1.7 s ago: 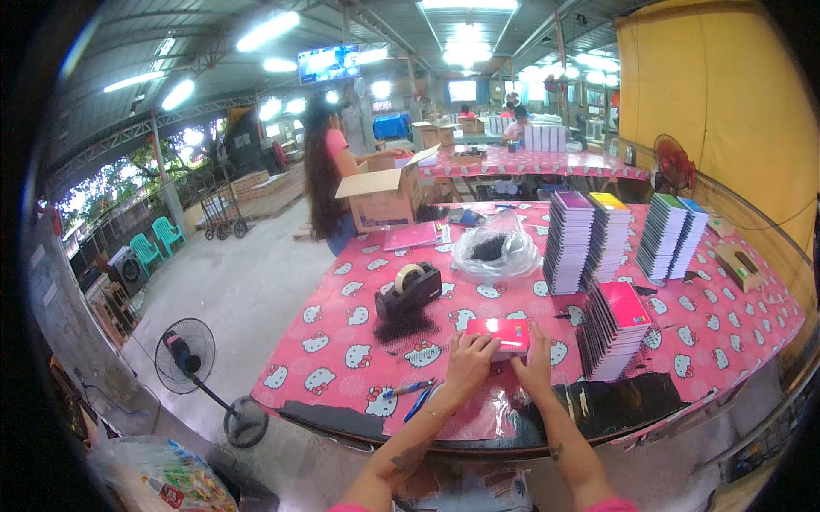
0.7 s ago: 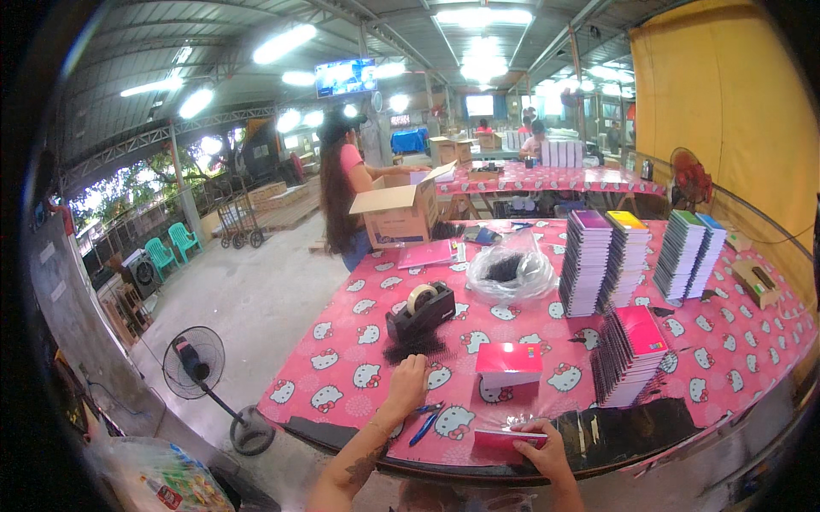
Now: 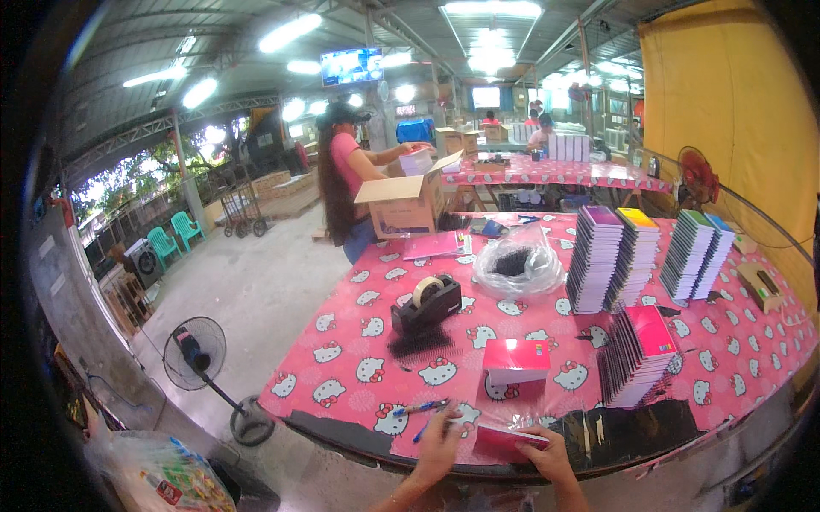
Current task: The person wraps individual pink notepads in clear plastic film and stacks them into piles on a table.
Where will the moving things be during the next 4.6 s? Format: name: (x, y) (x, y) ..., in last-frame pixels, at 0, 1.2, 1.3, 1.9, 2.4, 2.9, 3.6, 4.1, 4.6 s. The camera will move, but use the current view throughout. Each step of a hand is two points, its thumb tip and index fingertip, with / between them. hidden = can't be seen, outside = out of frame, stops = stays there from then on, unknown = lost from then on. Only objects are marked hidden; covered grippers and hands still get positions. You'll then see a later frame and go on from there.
left hand: (455, 425)/(452, 405) (468, 441)/(467, 428) (467, 439)/(465, 428) (457, 439)/(457, 429) (463, 439)/(465, 428) (466, 438)/(468, 425) (469, 430)/(473, 427) (465, 424)/(471, 429) (465, 423)/(471, 429)

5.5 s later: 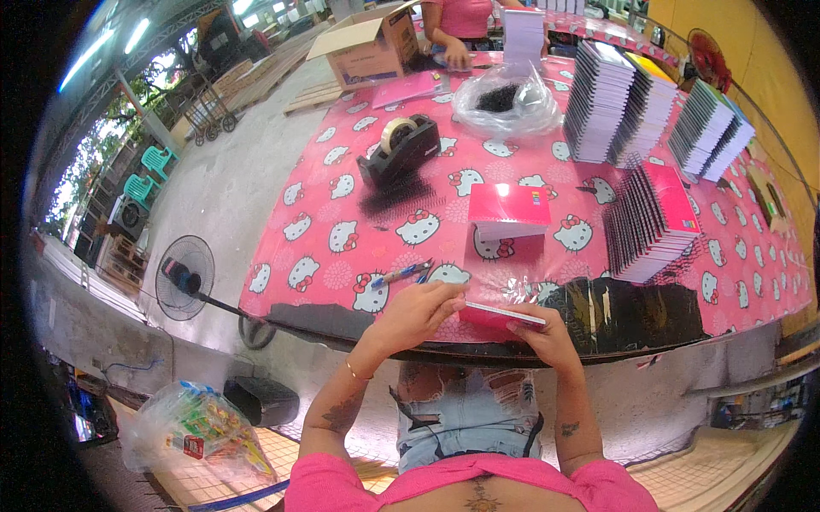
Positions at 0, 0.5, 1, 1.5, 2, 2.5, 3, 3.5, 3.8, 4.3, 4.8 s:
black spiral binding coil: (438, 297) (442, 299) (443, 299) (449, 300) (450, 287) (442, 289) (459, 288) (461, 293) (459, 291) (459, 291) (469, 299)
left hand: (463, 314)/(466, 293) (478, 323)/(460, 283) (475, 320)/(462, 291) (489, 347)/(458, 300) (469, 305)/(462, 283) (481, 330)/(467, 291) (470, 327)/(446, 275) (454, 408)/(532, 345) (462, 416)/(529, 369) (461, 377)/(488, 336) (479, 316)/(477, 282)

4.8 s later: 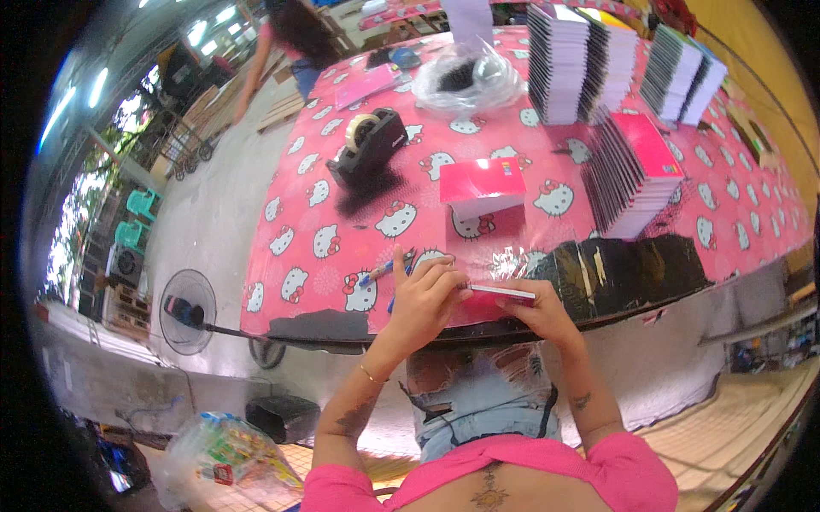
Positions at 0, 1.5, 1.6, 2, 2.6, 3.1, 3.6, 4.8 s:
pink notepad: (493, 301) (492, 301) (497, 303) (484, 294) (510, 303) (509, 303) (652, 149) (649, 142)
black spiral binding coil: (455, 283) (461, 291) (468, 291) (466, 279) (495, 288) (500, 292) (618, 150) (630, 142)
left hand: (467, 299)/(459, 264) (509, 341)/(487, 289) (509, 335)/(485, 281) (516, 337)/(497, 281) (500, 300)/(500, 288) (494, 301)/(496, 283) (488, 282)/(480, 251) (471, 203)/(474, 180)
right hand: (499, 305)/(491, 289) (490, 314)/(485, 288) (490, 315)/(485, 289) (494, 314)/(485, 288) (525, 303)/(521, 293) (517, 294)/(530, 285) (671, 165)/(684, 125) (595, 214)/(611, 165)

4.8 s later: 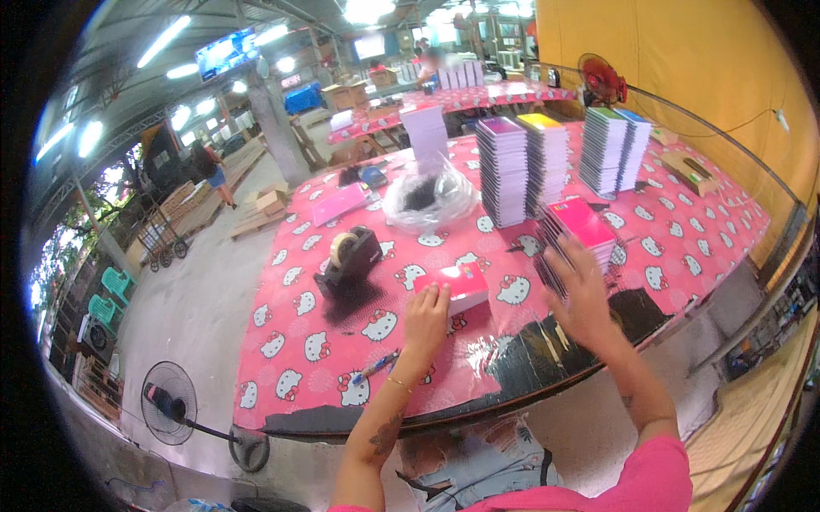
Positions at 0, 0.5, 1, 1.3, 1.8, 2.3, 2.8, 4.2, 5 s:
pink notepad: (451, 284) (482, 371) (478, 372) (481, 373) (480, 379) (478, 371) (481, 370) (479, 375) (476, 369)
black spiral binding coil: hidden hidden hidden hidden (361, 305) (418, 364) (421, 361) (434, 361) (454, 353)
left hand: (445, 305)/(446, 285) (466, 377)/(465, 350) (401, 344)/(400, 330) (370, 325)/(363, 317) (374, 309)/(367, 305) (429, 373)/(427, 357) (434, 369)/(431, 361) (477, 386)/(448, 345) (490, 400)/(471, 357)
right hand: (546, 292)/(551, 252) (489, 377)/(490, 352) (493, 374)/(494, 358) (496, 374)/(495, 363) (491, 379)/(483, 367) (491, 375)/(482, 359) (491, 375)/(483, 361) (482, 377)/(475, 359) (484, 375)/(475, 360)

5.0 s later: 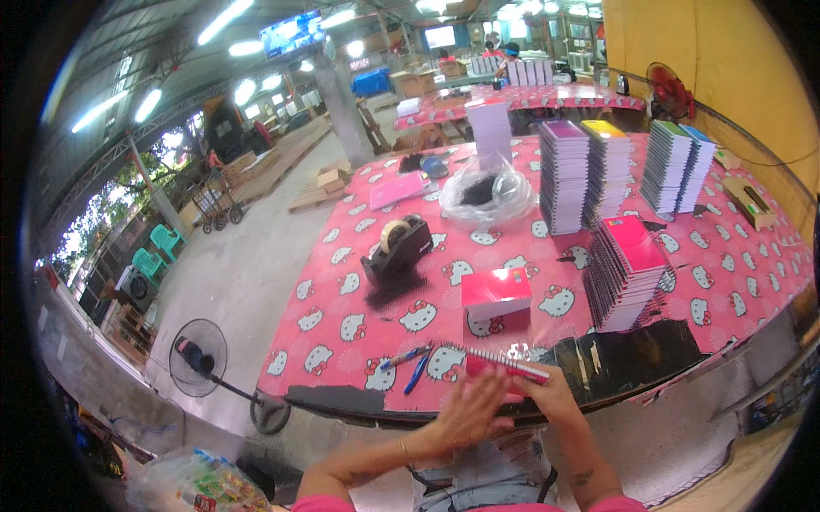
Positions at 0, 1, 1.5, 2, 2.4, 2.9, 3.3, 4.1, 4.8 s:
pink notepad: (505, 375) (514, 386) (512, 388) (523, 381) (642, 208) (637, 241) stops
pink notepad: (496, 287) (496, 287) (496, 287) (496, 287) (496, 287) (496, 287) (497, 284) (504, 377) (506, 371)
black spiral binding coil: (486, 356) (479, 366) (495, 371) (512, 362) (618, 221) (616, 245) stops
left hand: (511, 409)/(501, 363) (522, 412)/(509, 365) (516, 383)/(516, 370) (509, 382)/(519, 362) (616, 236)/(627, 228) (612, 253)/(625, 245) (499, 304)/(504, 288) (409, 295)/(407, 286) (423, 314)/(419, 304)
right hand: (510, 383)/(505, 366) (502, 396)/(498, 374) (528, 384)/(524, 373) (534, 367)/(542, 361) (669, 260)/(670, 248) (671, 264)/(662, 250) (641, 342)/(648, 324) (517, 382)/(521, 367) (518, 379)/(514, 363)

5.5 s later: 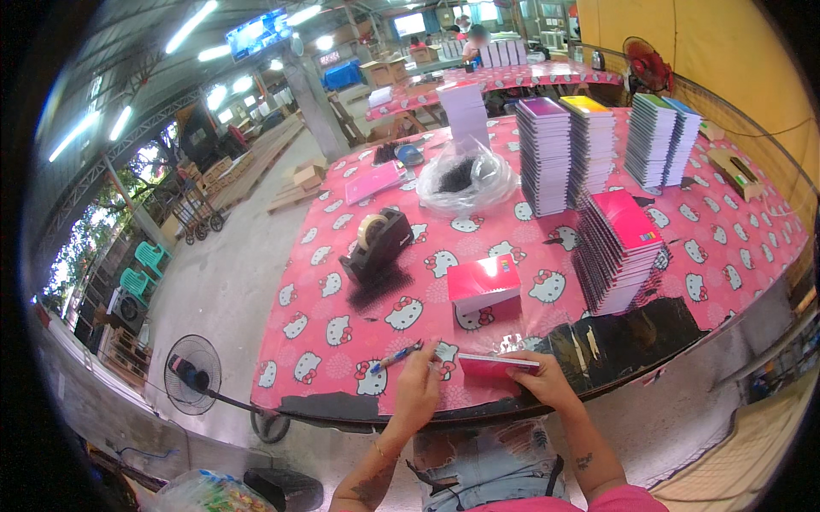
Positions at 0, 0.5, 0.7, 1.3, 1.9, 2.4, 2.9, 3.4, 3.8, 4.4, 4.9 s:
pink notepad: (496, 366) (496, 365) (496, 366) (497, 369) (497, 369) (496, 371) (496, 371) (498, 371) (508, 369) (509, 377) (504, 385)
black spiral binding coil: (429, 351) (435, 357) (435, 357) (431, 359) (433, 358) (435, 356) (443, 357) (451, 351) (467, 345) (481, 354) (481, 370)
left hand: (439, 365)/(436, 346) (454, 368)/(451, 355) (449, 366)/(448, 357) (444, 364)/(442, 355) (449, 361)/(450, 356) (454, 361)/(454, 355) (463, 368)/(463, 352) (481, 368)/(466, 333) (497, 384)/(472, 339) (509, 398)/(483, 348) (514, 389)/(491, 343)
right hand: (508, 374)/(502, 359) (509, 372)/(503, 357) (509, 372)/(503, 358) (511, 371)/(505, 360) (509, 373)/(504, 361) (509, 375)/(504, 365) (508, 376)/(502, 363) (510, 372)/(506, 358) (511, 372)/(509, 357) (506, 381)/(499, 364) (501, 387)/(492, 374)

